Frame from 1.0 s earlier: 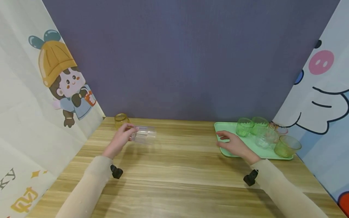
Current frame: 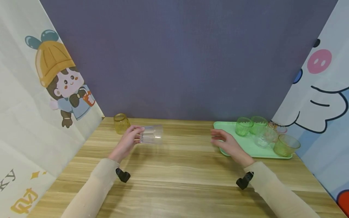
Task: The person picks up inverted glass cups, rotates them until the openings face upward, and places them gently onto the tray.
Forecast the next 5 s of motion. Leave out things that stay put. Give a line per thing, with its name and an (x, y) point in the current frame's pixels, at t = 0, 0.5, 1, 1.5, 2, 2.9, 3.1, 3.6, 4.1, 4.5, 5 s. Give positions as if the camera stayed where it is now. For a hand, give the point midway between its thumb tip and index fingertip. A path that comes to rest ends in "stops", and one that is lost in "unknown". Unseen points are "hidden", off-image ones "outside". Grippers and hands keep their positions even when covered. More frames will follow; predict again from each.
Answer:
clear faceted glass: (151, 134) (155, 135) (159, 137) (162, 138) (166, 139) (174, 141) (176, 141) (180, 142) (183, 144) (184, 144) (187, 146)
left hand: (143, 129) (146, 130) (151, 131) (154, 133) (158, 134) (165, 136) (168, 136) (170, 137) (174, 139) stops
right hand: (213, 136) (209, 136) (207, 137) (204, 138) (202, 139) (197, 139) (196, 139) (194, 139) (194, 140) (194, 140) (197, 140)

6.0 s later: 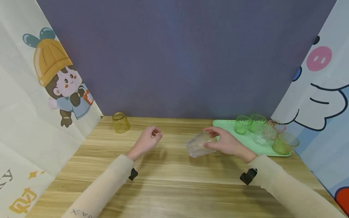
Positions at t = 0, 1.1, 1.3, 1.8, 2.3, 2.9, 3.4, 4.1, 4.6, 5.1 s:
clear faceted glass: (201, 145) (215, 144) (219, 143) (224, 143) (229, 142) (231, 141) (235, 141) (236, 140) (239, 139) (243, 139)
left hand: (162, 134) (147, 127) (144, 126) (139, 122) (135, 117) (130, 113) (127, 114) (128, 117) stops
right hand: (205, 138) (216, 137) (218, 137) (223, 137) (227, 136) (230, 135) (232, 135) (233, 134) (236, 134) (240, 132)

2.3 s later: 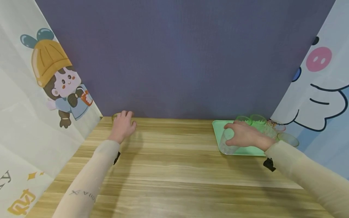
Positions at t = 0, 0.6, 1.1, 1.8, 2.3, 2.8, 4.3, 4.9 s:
clear faceted glass: (229, 142) (232, 141) (235, 141) (236, 141) (239, 140) (243, 139) (244, 138) (243, 120)
amber textured glass: (115, 119) hidden hidden hidden hidden (124, 127) (124, 131) (141, 121)
left hand: (134, 118) (130, 114) (127, 115) (127, 118) (126, 118) (125, 119) (127, 119) (134, 115)
right hand: (227, 137) (230, 136) (232, 136) (233, 135) (236, 134) (240, 133) (243, 130) (241, 113)

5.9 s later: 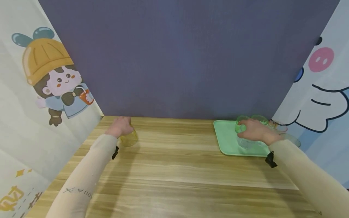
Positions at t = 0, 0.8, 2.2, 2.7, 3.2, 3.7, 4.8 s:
amber textured glass: (129, 136) (131, 137) (136, 133) (142, 129) (146, 127) (152, 127) (166, 129)
left hand: (132, 125) (134, 126) (136, 125) (140, 121) (143, 120) (148, 120) (161, 124)
right hand: (240, 130) (236, 131) (227, 133) (221, 127) (218, 125) (216, 125) (210, 129)

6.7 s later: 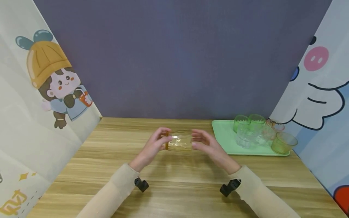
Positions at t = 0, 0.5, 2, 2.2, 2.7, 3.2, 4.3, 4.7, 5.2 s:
amber textured glass: (179, 140) (183, 140) (202, 148) (207, 146) (212, 140) (218, 135) (224, 128) stops
left hand: (173, 134) (177, 135) (192, 146) (192, 147) (196, 153) (205, 158) (219, 159) (224, 156) (224, 157)
right hand: (193, 138) (196, 136) (211, 140) (214, 139) (217, 134) (221, 129) (226, 122) stops

